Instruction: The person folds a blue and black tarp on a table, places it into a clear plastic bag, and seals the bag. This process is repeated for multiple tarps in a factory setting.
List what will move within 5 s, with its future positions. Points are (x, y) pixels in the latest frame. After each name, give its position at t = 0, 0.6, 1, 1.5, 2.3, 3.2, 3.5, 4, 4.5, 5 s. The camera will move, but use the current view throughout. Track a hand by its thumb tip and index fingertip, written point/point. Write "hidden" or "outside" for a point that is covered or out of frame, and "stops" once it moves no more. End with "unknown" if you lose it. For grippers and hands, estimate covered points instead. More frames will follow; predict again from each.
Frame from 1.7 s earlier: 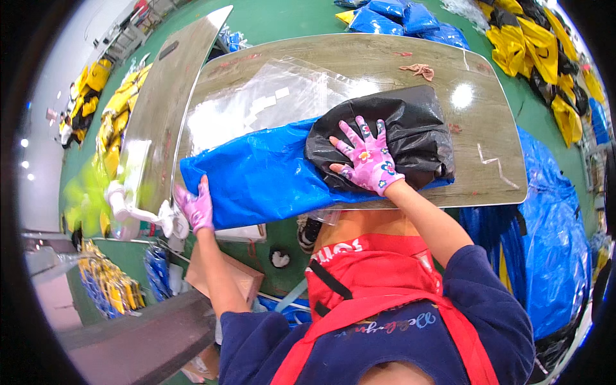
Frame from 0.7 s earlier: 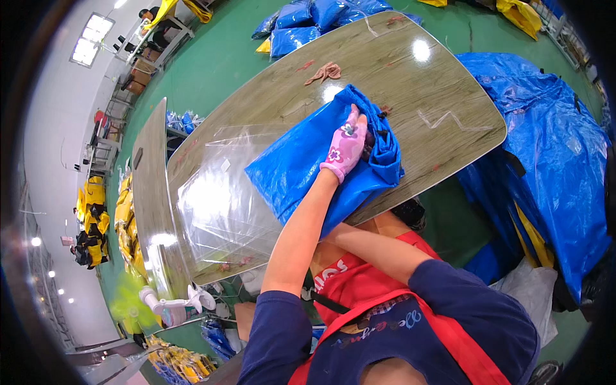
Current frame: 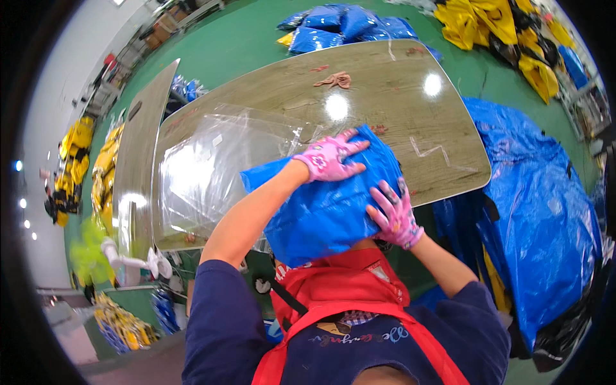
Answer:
folded blue and black tarp: (325, 200) (343, 222) (347, 224) (358, 229) (389, 200) (333, 230) (291, 252) (297, 250) (294, 249) (284, 256)
clear plastic bag: (231, 168) (231, 168) (231, 168) (231, 168) (217, 187) (188, 211) (164, 213) (230, 156) (251, 153) (217, 177)
left hand: (362, 168)/(364, 142) (324, 256)/(306, 244) (366, 203)/(368, 167) (332, 84)/(327, 80) (283, 184)/(287, 169) (276, 187)/(282, 171) (280, 221)/(273, 190) (280, 226)/(265, 193) (276, 227)/(269, 203) (235, 226)/(232, 216)
right hand: (370, 225)/(365, 208) (380, 264)/(380, 239) (384, 256)/(379, 244) (390, 267)/(389, 254) (425, 245)/(421, 225) (374, 257)/(373, 241) (333, 152)/(336, 164) (306, 189)/(315, 181) (333, 215)/(335, 212) (298, 225)/(302, 200)

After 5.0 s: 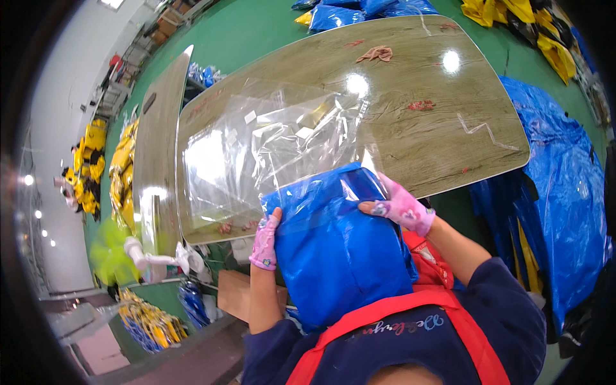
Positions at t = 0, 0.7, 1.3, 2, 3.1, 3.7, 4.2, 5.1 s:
folded blue and black tarp: (339, 243) (376, 234) (384, 235) (376, 230) (374, 242) (373, 215) (375, 214) (386, 239)
clear plastic bag: (313, 154) (351, 178) (367, 181) (350, 194) (360, 203) (361, 159) (357, 154) (392, 228)
left hand: (281, 212)/(274, 201) (330, 228)/(330, 219) (346, 231)/(333, 210) (353, 277)/(342, 254) (352, 287)/(334, 258) (378, 222)/(363, 193) (377, 223)/(365, 192) (345, 213)/(338, 200)
right hand: (359, 208)/(357, 180) (417, 225)/(418, 201) (421, 197)/(415, 184) (414, 255)/(427, 222) (415, 243)/(413, 227) (378, 218)/(375, 188) (402, 181)/(410, 159) (437, 188)/(429, 187)

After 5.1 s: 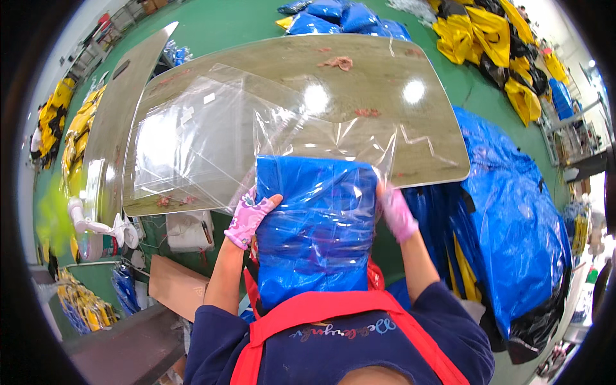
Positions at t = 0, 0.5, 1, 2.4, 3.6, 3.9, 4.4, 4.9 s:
folded blue and black tarp: (316, 226) (295, 226) (305, 220) (343, 92) (347, 102) (353, 104) (305, 148) (305, 197)
clear plastic bag: (320, 197) (295, 208) (302, 203) (336, 81) (344, 111) (350, 97) (305, 148) (305, 187)
left hand: (280, 194)/(275, 184) (275, 298)/(272, 266) (266, 232)/(265, 222) (367, 149)/(321, 101) (227, 80)/(252, 71) (125, 48)/(175, 34) (199, 62)/(222, 66) (311, 144)/(311, 114)
right hand: (371, 183)/(363, 184) (338, 275)/(353, 236) (344, 217)/(343, 204) (414, 144)/(421, 136) (444, 90)/(429, 78) (509, 77)/(486, 50) (416, 60)/(395, 56) (317, 133)/(337, 96)

